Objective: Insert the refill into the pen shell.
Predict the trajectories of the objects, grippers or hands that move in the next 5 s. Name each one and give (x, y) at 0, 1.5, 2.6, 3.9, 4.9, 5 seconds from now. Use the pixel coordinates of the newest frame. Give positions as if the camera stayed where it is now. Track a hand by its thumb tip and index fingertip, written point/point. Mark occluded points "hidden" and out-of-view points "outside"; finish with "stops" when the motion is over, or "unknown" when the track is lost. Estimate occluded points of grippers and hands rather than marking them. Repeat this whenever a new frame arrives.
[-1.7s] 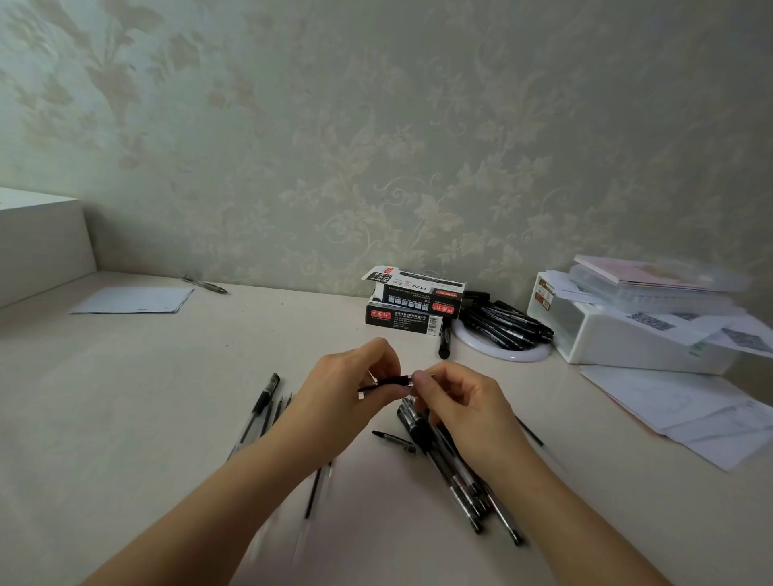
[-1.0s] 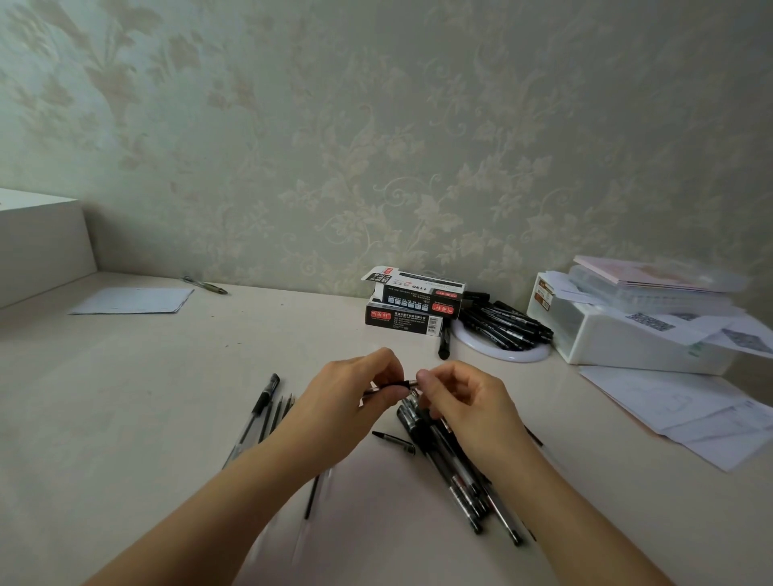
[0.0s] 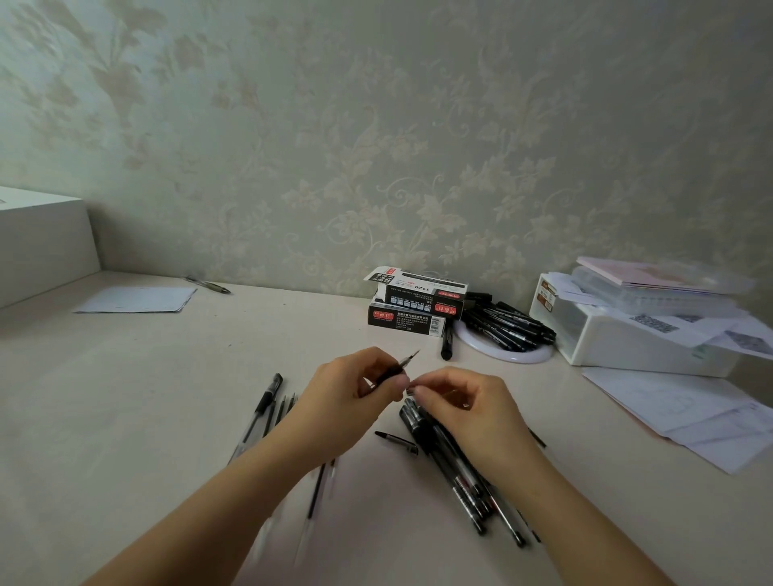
clear pen shell with black grip: (379, 379) (379, 388) (337, 399) (377, 389) (379, 387) (379, 382)
small metal pen tip cone: (411, 389) (393, 447) stops
thin black ink refill: (409, 359) (491, 387) hidden hidden hidden (523, 436)
thin black ink refill: hidden hidden hidden (469, 354) (422, 362) (411, 363)
left hand: (406, 377)/(409, 378) (401, 385)/(405, 392) (336, 408)/(322, 408) (414, 374)/(423, 380) (408, 375)/(411, 379) (408, 370)/(410, 376)
right hand: (412, 390)/(407, 389) (515, 349)/(505, 352) (476, 379)/(474, 387) (476, 347)/(467, 351) (408, 389)/(408, 379) (395, 416)/(401, 400)

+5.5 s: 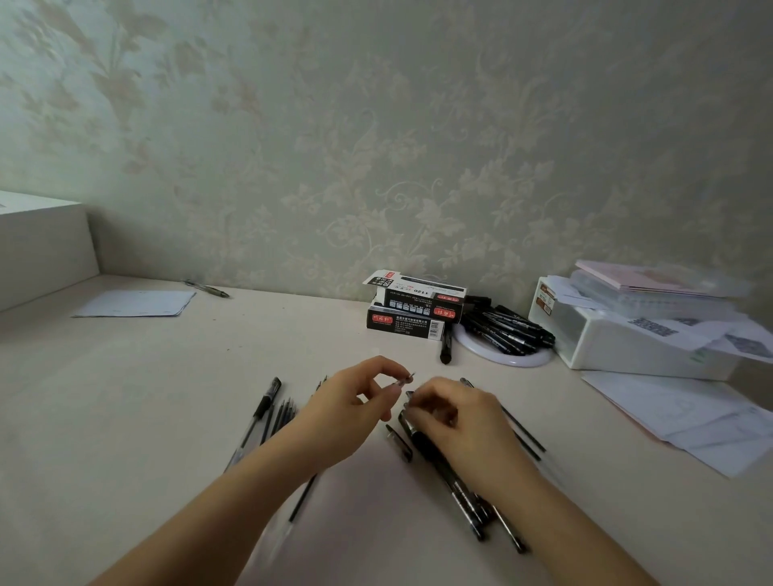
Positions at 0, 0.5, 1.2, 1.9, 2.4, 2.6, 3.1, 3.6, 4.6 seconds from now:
clear pen shell with black grip: (377, 394) (379, 406) (383, 411) (381, 408) (382, 408) (384, 407) (371, 395) (373, 400) (384, 405)
pen cap with black clip: (400, 443) (400, 443) (400, 443) (400, 443) (400, 443) (400, 443) (386, 446) (421, 394) (418, 400)
small metal pen tip cone: (407, 407) (421, 394) (419, 404) (415, 398) (415, 400) (416, 399) (405, 386) hidden hidden
left hand: (401, 382)/(414, 380) (408, 397)/(420, 396) (413, 410)/(423, 409) (410, 407)/(417, 409) (413, 408)/(418, 410) (413, 408)/(417, 406) (391, 393)/(399, 393) (397, 400)/(404, 398) (411, 404)/(416, 409)
right hand: (408, 412)/(407, 413) (424, 384)/(419, 381) (420, 384)/(433, 421) (417, 391)/(416, 403) (417, 392)/(419, 416) (417, 390)/(418, 415) (375, 448)/(388, 435) (426, 394)/(419, 392) (419, 406)/(410, 397)

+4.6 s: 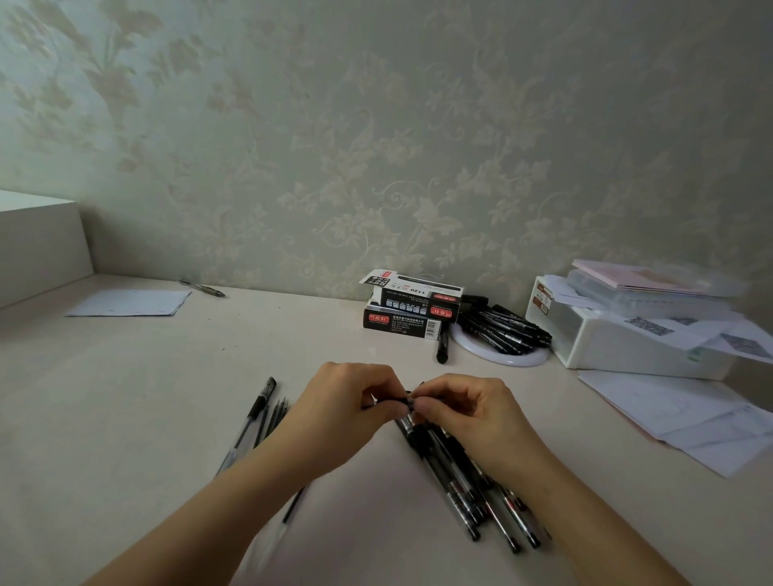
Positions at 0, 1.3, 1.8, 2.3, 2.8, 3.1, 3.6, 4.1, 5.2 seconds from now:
clear pen shell with black grip: (377, 405) (228, 474) (210, 422) stops
clear pen shell with black grip: hidden (442, 459) (438, 455) (401, 429) (390, 395) (372, 393) (361, 398) (368, 407) (377, 402)
pen cap with black clip: (413, 400) hidden (238, 379) stops
pen cap with black clip: hidden hidden hidden (397, 356) (414, 381) (413, 378) (386, 436) (384, 458) (384, 458)
small metal pen tip cone: hidden hidden hidden hidden hidden hidden (386, 388) (398, 403) (410, 397)
left hand: (407, 404)/(411, 409) (251, 380)/(242, 385) (372, 397)/(356, 406) (397, 364)/(414, 385) (410, 387)/(409, 404) (413, 382)/(411, 394) (380, 390)/(374, 393) (395, 404)/(391, 403) (405, 402)/(404, 408)
right hand: (414, 405)/(405, 396) (402, 421)/(424, 415) (420, 411)/(435, 423) (396, 390)/(393, 410) (409, 376)/(407, 391) (414, 376)/(410, 385) (395, 434)/(393, 432) (400, 392)/(406, 398) (407, 397)/(406, 389)

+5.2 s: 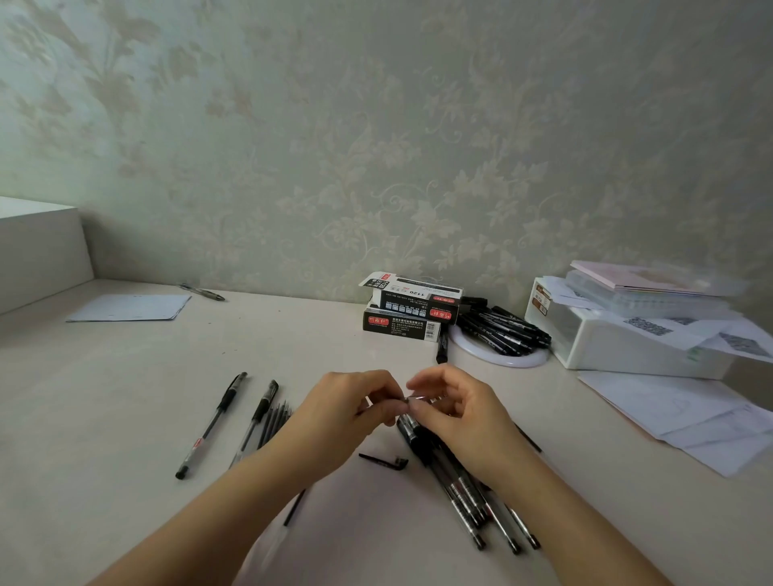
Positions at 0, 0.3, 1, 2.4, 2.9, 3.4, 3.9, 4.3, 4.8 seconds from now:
clear pen shell with black grip: (377, 405) (376, 404) (372, 396) (378, 410) (375, 399) (314, 398) (319, 415) (331, 399) (358, 385)
small metal pen tip cone: (409, 399) (407, 399) (432, 380) hidden hidden hidden hidden hidden hidden
thin black ink refill: hidden hidden (403, 386) (413, 398) (460, 367) (495, 399) hidden hidden hidden
thin black ink refill: (295, 507) (295, 507) (295, 507) (295, 507) (295, 507) (295, 507) (295, 507) (322, 468) (438, 366)
left hand: (405, 404)/(404, 410) (406, 405)/(407, 410) (396, 387)/(408, 389) (404, 408)/(415, 399) (395, 397)/(404, 390) (329, 400)/(315, 401) (335, 440)/(315, 432) (352, 412)/(326, 421) (390, 369)/(399, 377)
right hand: (407, 399)/(406, 391) (406, 398)/(406, 400) (430, 382)/(429, 375) (424, 388)/(426, 390) (481, 350)/(469, 352) (486, 394)/(496, 413) (483, 383)/(482, 384) (429, 387)/(425, 392) (431, 368)/(418, 385)

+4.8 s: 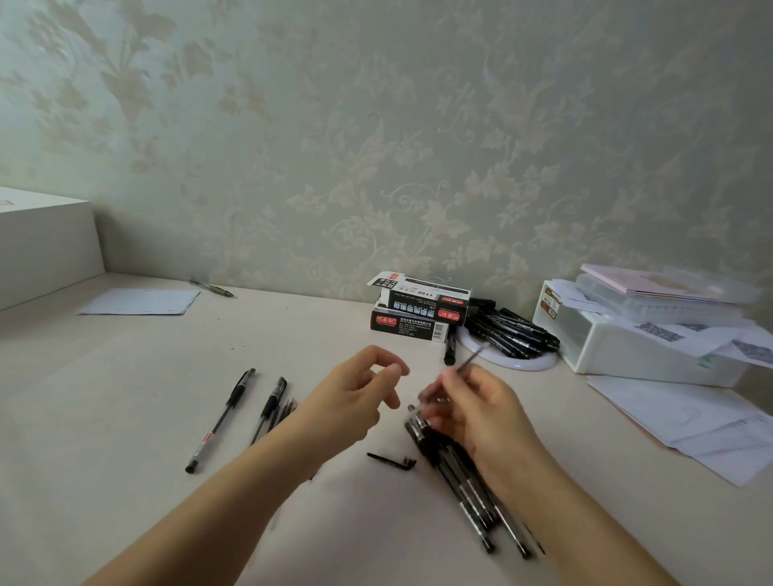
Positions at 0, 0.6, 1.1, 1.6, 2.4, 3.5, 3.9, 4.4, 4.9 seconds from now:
clear pen shell with black grip: (368, 384) (383, 401) (385, 394) (373, 390) (373, 409) (373, 411) (374, 411) (373, 411) (380, 409)
thin black ink refill: (459, 367) (469, 373) (438, 371) (403, 375) (401, 398) hidden hidden (404, 398) (419, 399)
left hand: (400, 369)/(409, 377) (417, 393)/(429, 400) (419, 384)/(411, 368) (399, 378)/(401, 376) (395, 400)/(398, 405) (398, 402)/(406, 410) (397, 402)/(407, 406) (398, 403)/(408, 409) (409, 401)/(420, 402)
right hand: (442, 369)/(428, 386) (469, 359)/(455, 369) (430, 371)/(413, 393) (421, 418)/(414, 398) (416, 416)/(415, 421) (433, 414)/(407, 402) (425, 410)/(404, 400) (429, 414)/(420, 415) (429, 379)/(428, 380)

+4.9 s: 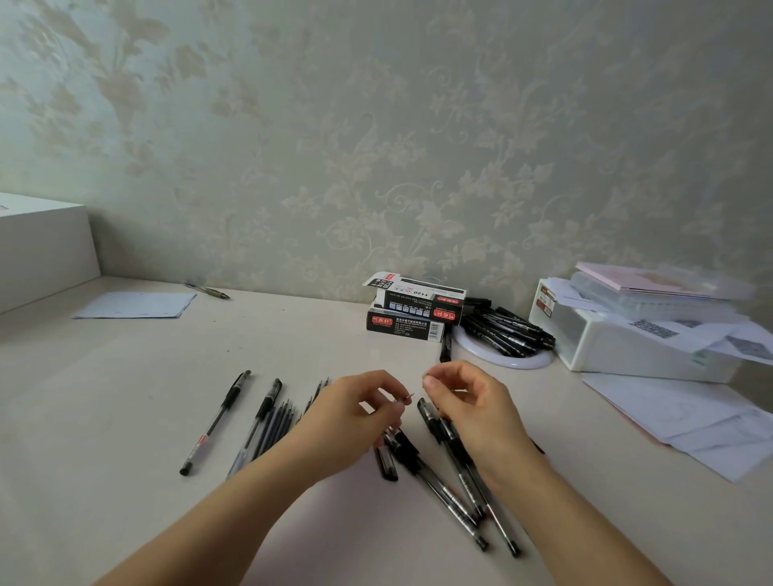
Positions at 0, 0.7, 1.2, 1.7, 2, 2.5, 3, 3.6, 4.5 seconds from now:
small metal pen tip cone: (426, 378) (411, 393) (408, 399) (409, 401) (411, 402) (411, 405) (414, 401) (421, 409) (415, 388)
left hand: (403, 400)/(414, 402) (404, 399)/(411, 402) (408, 403)/(403, 399) (399, 405)/(405, 406) (402, 407)/(404, 407) (403, 407)/(409, 414) (405, 393)/(409, 429) (416, 417)/(411, 410) (403, 397)/(400, 399)
right hand: (423, 378)/(422, 379) (417, 391)/(410, 387) (412, 399)/(408, 394) (410, 403)/(409, 401) (414, 406)/(412, 398) (415, 407)/(412, 403) (416, 404)/(415, 395) (417, 381)/(434, 433) (425, 374)/(421, 418)

